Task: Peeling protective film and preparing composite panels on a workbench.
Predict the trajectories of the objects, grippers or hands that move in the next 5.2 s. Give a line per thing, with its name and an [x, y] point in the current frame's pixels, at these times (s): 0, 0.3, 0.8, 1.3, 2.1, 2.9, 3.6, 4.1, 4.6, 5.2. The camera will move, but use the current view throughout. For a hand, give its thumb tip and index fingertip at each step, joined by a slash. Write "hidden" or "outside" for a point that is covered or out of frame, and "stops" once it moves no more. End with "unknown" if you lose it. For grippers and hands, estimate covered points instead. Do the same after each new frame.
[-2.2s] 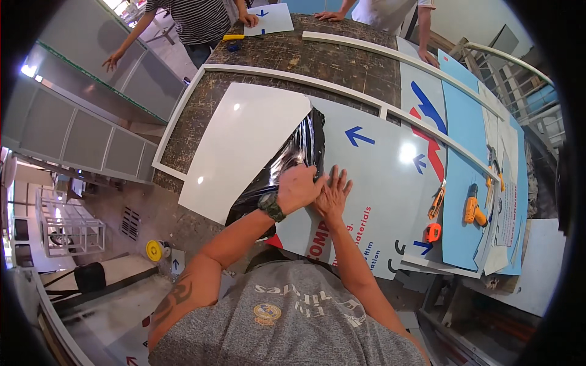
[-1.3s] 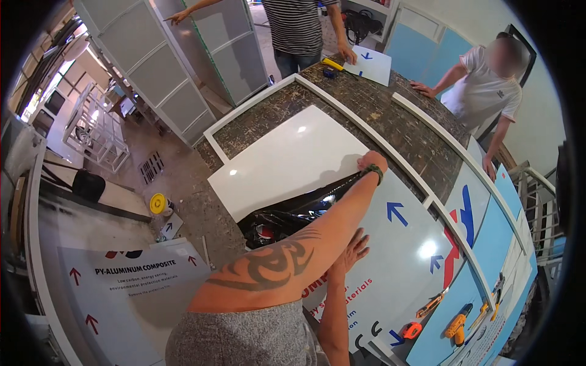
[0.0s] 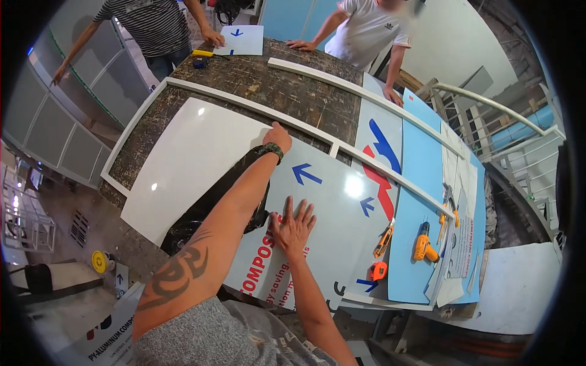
black-backed protective film: [229, 197] [263, 199] [252, 209] [242, 201] [292, 245] [318, 259] [313, 259] [297, 256] [305, 279] [301, 273]
left hand: [284, 136]/[279, 135] [296, 197]/[290, 196] [229, 201]/[225, 197] [197, 210]/[192, 213] [248, 241]/[246, 233] [342, 247]/[333, 246] [364, 195]/[354, 185] [361, 195]/[352, 194] [358, 265]/[351, 262] [207, 280]/[204, 279]
right hand: [274, 216]/[292, 199] [273, 220]/[292, 202] [283, 223]/[297, 207] [270, 251]/[284, 234] [298, 261]/[305, 248] [331, 256]/[315, 234] [310, 265]/[296, 255] [311, 312]/[306, 296] [319, 309]/[313, 296] [392, 263]/[394, 262]

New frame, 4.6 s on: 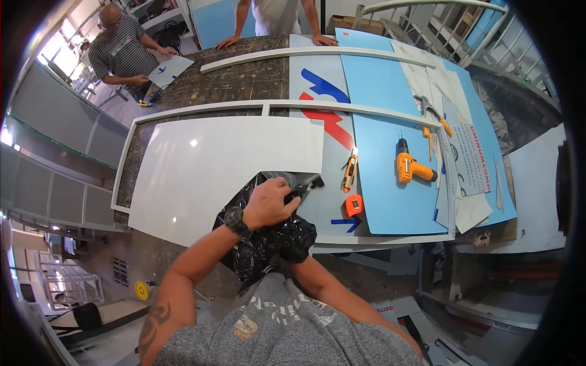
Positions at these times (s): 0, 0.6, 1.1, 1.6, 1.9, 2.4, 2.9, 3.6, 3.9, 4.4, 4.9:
large white composite panel: [222, 174] [222, 174] [224, 180] [225, 178] [227, 178] [226, 180] [225, 184] [227, 183] [221, 184] [218, 182] [215, 192]
black-backed protective film: [270, 231] [267, 226] [267, 226] [267, 226] [267, 226] [267, 226] [268, 227] [262, 232] [261, 237] [263, 237] [283, 245]
left hand: [294, 196]/[288, 196] [191, 250]/[190, 252] [253, 286]/[251, 287] [289, 279]/[286, 274] [290, 273]/[285, 266] [290, 267]/[281, 261] [299, 262]/[296, 259] [298, 259]/[288, 257] [290, 256]/[280, 250] [274, 258]/[266, 251] [270, 259]/[270, 246]
right hand: [272, 252]/[265, 239] [354, 191]/[357, 189] [317, 121]/[313, 117] [314, 121]/[312, 120] [320, 123]/[317, 121] [320, 155]/[320, 153] [303, 177]/[306, 175] [287, 219]/[289, 217] [214, 226]/[208, 221] [211, 248]/[210, 242] [262, 253]/[264, 245]

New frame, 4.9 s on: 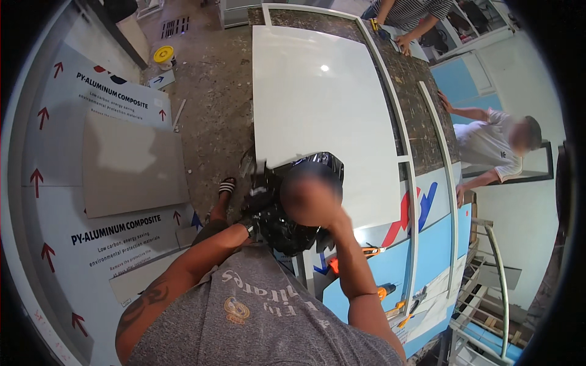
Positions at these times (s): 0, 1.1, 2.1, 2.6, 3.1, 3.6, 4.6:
large white composite panel: [325, 124] [328, 135] [327, 138] [329, 137] [328, 126] stops
black-backed protective film: [288, 209] [280, 223] [282, 247] [276, 240] [281, 227] [275, 241] outside
left hand: [271, 199]/[281, 194] [276, 226]/[284, 219] [260, 223]/[278, 230] [261, 201]/[271, 205] [300, 190]/[313, 166] [307, 200]/[325, 178] [255, 177]/[264, 164]
right hand: [293, 199]/[300, 197] [295, 250]/[300, 252] [290, 257]/[296, 258] [306, 225]/[315, 214] [311, 210]/[322, 208] [316, 224]/[319, 229] outside

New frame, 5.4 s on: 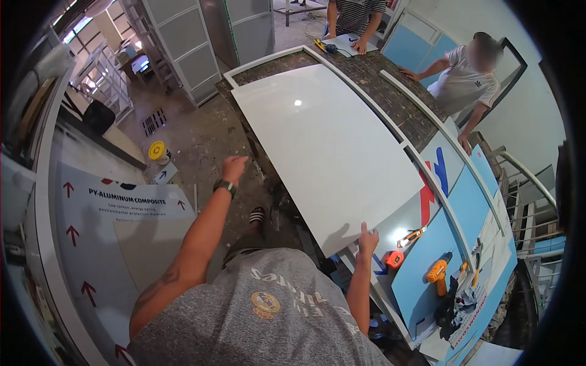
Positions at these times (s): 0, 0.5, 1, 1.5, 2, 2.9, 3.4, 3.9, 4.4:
large white composite panel: [330, 156] [312, 136] [308, 123] [365, 49] [384, 17] [296, 89] [347, 41] [308, 121] [315, 110]
left hand: [241, 161]/[241, 162] [259, 121]/[260, 126] [254, 114]/[259, 121] [291, 81]/[304, 95] [302, 49]/[316, 54] [274, 55]/[287, 47] outside [236, 88]/[250, 82] [263, 107]/[275, 103]
right hand: [370, 225]/[371, 228] [380, 225]/[370, 234] [389, 231]/[378, 244] [482, 202]/[475, 210] [489, 189]/[487, 189] [429, 210]/[436, 200] [426, 170]/[426, 158] [385, 187]/[401, 175] [396, 157]/[397, 156]

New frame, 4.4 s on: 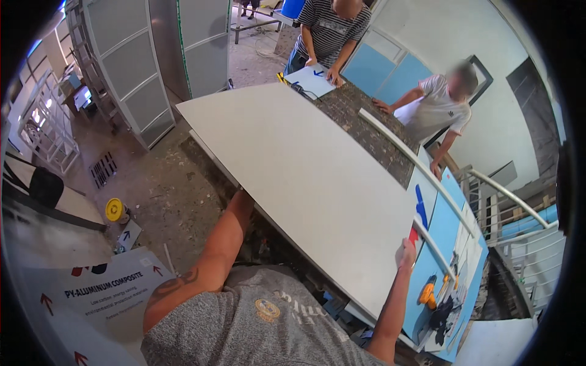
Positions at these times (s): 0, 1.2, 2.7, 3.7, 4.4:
large white composite panel: [311, 178] [298, 172] [288, 170] [297, 174] [292, 172]
left hand: [243, 169]/[255, 162] [242, 175]/[246, 180] [197, 138]/[192, 134] [192, 133]/[185, 133] [188, 133]/[186, 132]
right hand: [404, 235]/[401, 229] [380, 213]/[383, 212] [383, 242]/[387, 245] [336, 284]/[340, 286] [339, 284]/[342, 284]

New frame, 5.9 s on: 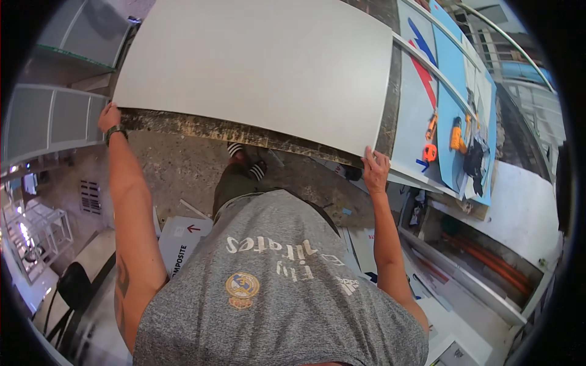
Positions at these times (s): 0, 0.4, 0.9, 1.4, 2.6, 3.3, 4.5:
large white composite panel: [261, 64] [260, 56] [257, 63] [250, 66] [271, 56] [277, 52] [258, 48]
left hand: [112, 104]/[110, 105] [110, 103]/[108, 106] [111, 106]/[109, 109] [111, 110]/[112, 113] [112, 98]/[112, 105] [115, 92]/[112, 99] [118, 104]/[112, 114]

